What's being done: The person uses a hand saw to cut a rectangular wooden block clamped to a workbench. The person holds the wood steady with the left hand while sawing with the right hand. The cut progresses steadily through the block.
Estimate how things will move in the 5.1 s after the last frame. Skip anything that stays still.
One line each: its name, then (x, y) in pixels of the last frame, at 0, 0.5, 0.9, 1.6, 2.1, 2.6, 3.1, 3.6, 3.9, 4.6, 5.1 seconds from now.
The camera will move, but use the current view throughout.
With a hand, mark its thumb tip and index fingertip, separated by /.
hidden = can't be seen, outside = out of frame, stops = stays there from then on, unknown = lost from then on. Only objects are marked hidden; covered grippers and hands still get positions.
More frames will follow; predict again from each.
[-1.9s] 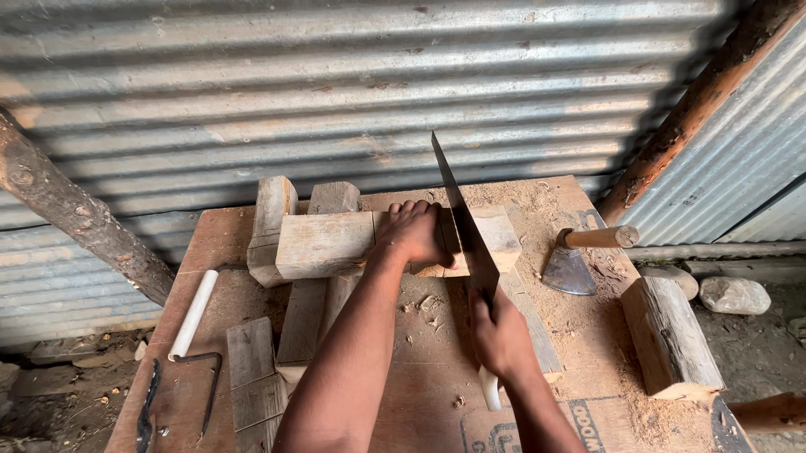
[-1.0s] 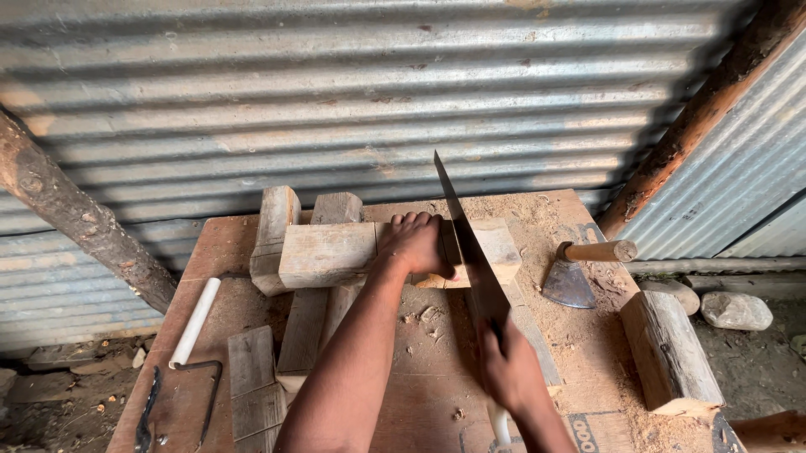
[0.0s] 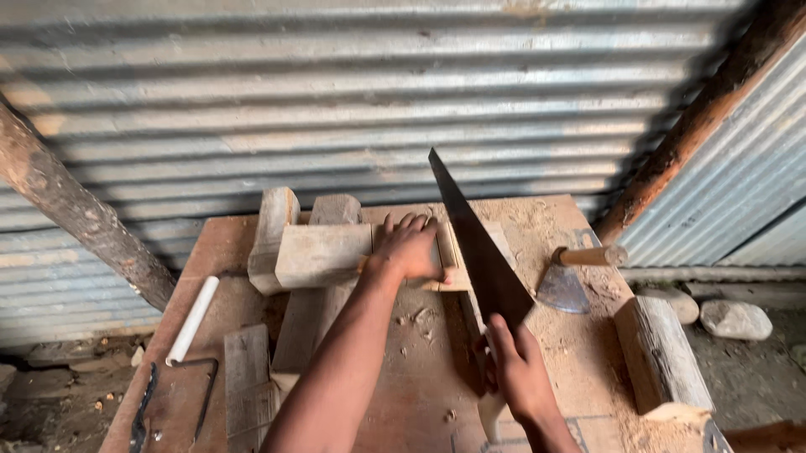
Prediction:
hand saw with white handle: (481, 262) (497, 258) (485, 273) (485, 270) (483, 271) (477, 258) (481, 257) (479, 263) (479, 269) (481, 281) (476, 258)
left hand: (450, 283)/(435, 221) (471, 296)/(465, 298) (486, 304)/(470, 308) (461, 304)/(467, 289) (469, 301)/(472, 294) (460, 314)/(442, 313) (454, 272)/(447, 276) (446, 281)/(428, 212) (447, 285)/(430, 217) (443, 241)/(435, 222) (432, 233)/(435, 238)
right hand: (493, 319)/(488, 344) (511, 322)/(493, 357) (498, 335)/(484, 369) (484, 336)/(485, 350) (479, 340)/(482, 354) (490, 318)/(481, 324) (492, 319)/(487, 331) (486, 320)/(481, 331) (482, 328)/(474, 345) (486, 342)/(488, 352) (485, 319)/(474, 329)

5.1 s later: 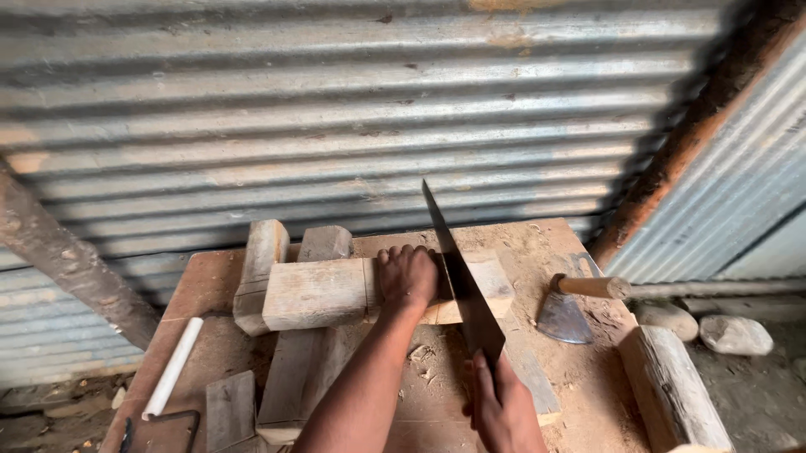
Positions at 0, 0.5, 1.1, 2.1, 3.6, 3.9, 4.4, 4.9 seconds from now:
hand saw with white handle: (469, 292) (474, 322) (471, 314) (474, 331) (470, 313) (466, 300) (473, 319) (471, 322)
right hand: (480, 358)/(469, 368) (488, 388)/(479, 393) (482, 383)/(477, 397) (491, 402)/(480, 414) (475, 382)/(479, 361) (473, 367)/(478, 359) (489, 385)/(480, 400) (489, 397)/(478, 416)

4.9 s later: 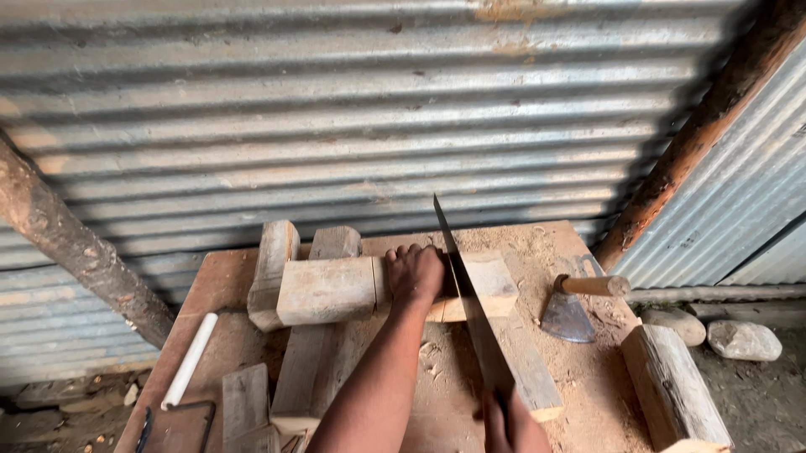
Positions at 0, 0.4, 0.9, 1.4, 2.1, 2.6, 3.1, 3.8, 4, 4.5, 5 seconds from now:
hand saw with white handle: (479, 322) (480, 326) (472, 299) (473, 299) (468, 286) (474, 295) (476, 309) (475, 295) (483, 324) (477, 318) (472, 298)
right hand: (496, 396)/(485, 415) (486, 395)/(487, 401) (480, 368)/(478, 370) (480, 366)/(481, 350) (479, 351)/(474, 357) (484, 364)/(484, 346) (486, 373)/(491, 370) (484, 363)/(481, 369) (492, 395)/(488, 394) (486, 392)/(483, 388) (482, 371)/(480, 364)

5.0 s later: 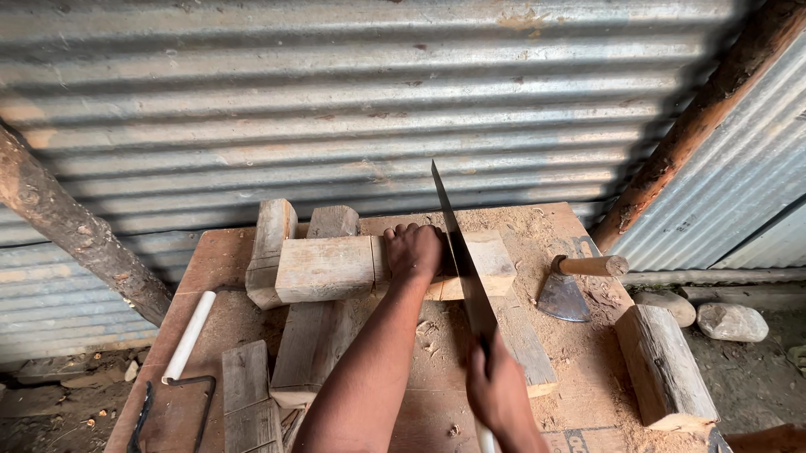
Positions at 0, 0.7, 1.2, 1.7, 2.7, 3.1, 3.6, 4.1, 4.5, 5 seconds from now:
hand saw with white handle: (469, 274) (476, 302) (474, 292) (471, 296) (477, 299) (471, 275) (467, 264) (468, 262) (476, 281) (483, 300)
left hand: (424, 247)/(432, 252) (425, 244)/(432, 249) (424, 246)/(432, 252) (430, 233)/(419, 236) (415, 229)/(397, 249) stops
right hand: (477, 346)/(476, 339) (486, 375)/(482, 379) (483, 361)/(479, 369) (478, 381)/(487, 360) (490, 372)/(480, 372) (485, 341)/(479, 354) (482, 331)/(472, 329) (483, 329)/(476, 342) (488, 344)/(487, 334) (501, 369)/(486, 399)

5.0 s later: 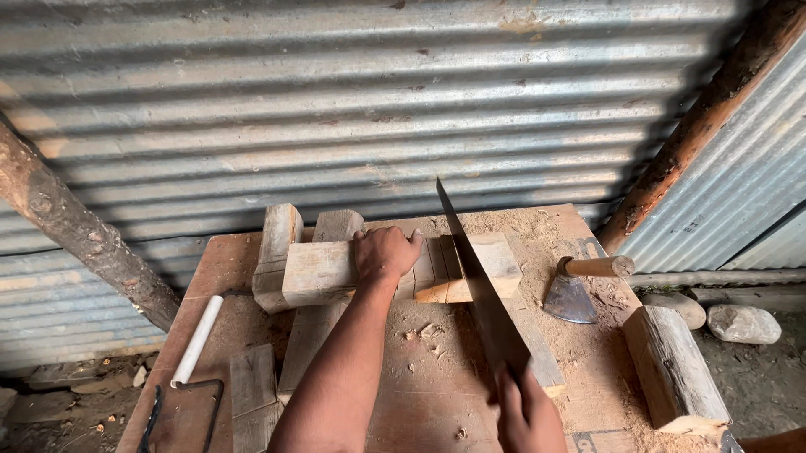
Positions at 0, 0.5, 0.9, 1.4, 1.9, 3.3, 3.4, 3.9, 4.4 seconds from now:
hand saw with white handle: (487, 302) (488, 313) (478, 288) (473, 281) (470, 268) (480, 290) (468, 265) (483, 303) (484, 303)
left hand: (420, 233)/(400, 254) (418, 232)/(400, 251) (418, 234)/(401, 250) (418, 233)/(401, 250) (414, 232)/(400, 247) (416, 230)/(402, 251) (414, 231)/(400, 249) (417, 233)/(402, 249) (430, 246)/(411, 239)
right hand: (506, 371)/(491, 401) (502, 389)/(493, 408) (492, 355)/(485, 362) (491, 350)/(483, 354) (487, 331)/(482, 345) (497, 358)/(490, 354) (485, 331)/(482, 341) (496, 373)/(494, 394) (504, 373)/(499, 394)

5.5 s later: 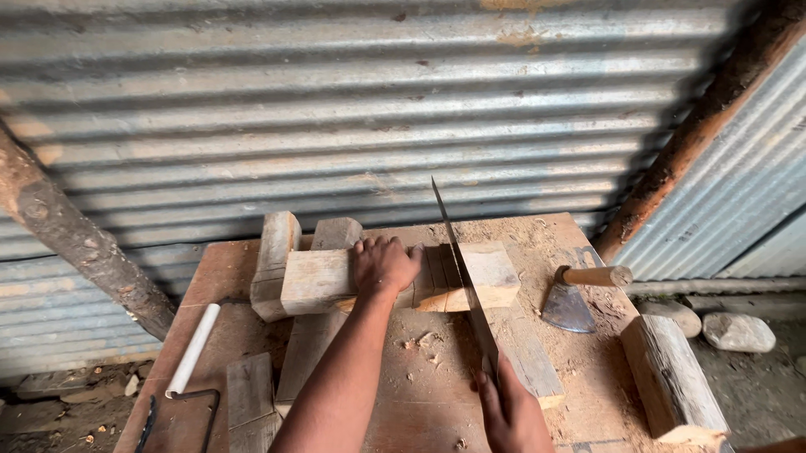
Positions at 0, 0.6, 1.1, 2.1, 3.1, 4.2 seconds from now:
hand saw with white handle: (472, 296) (477, 298) (477, 297) (475, 278) (473, 272) (476, 284)
right hand: (481, 375)/(482, 344) (491, 365)/(485, 353) (488, 368)/(482, 360) (489, 344)/(486, 357) (486, 332)/(483, 347) (484, 345)/(476, 356)

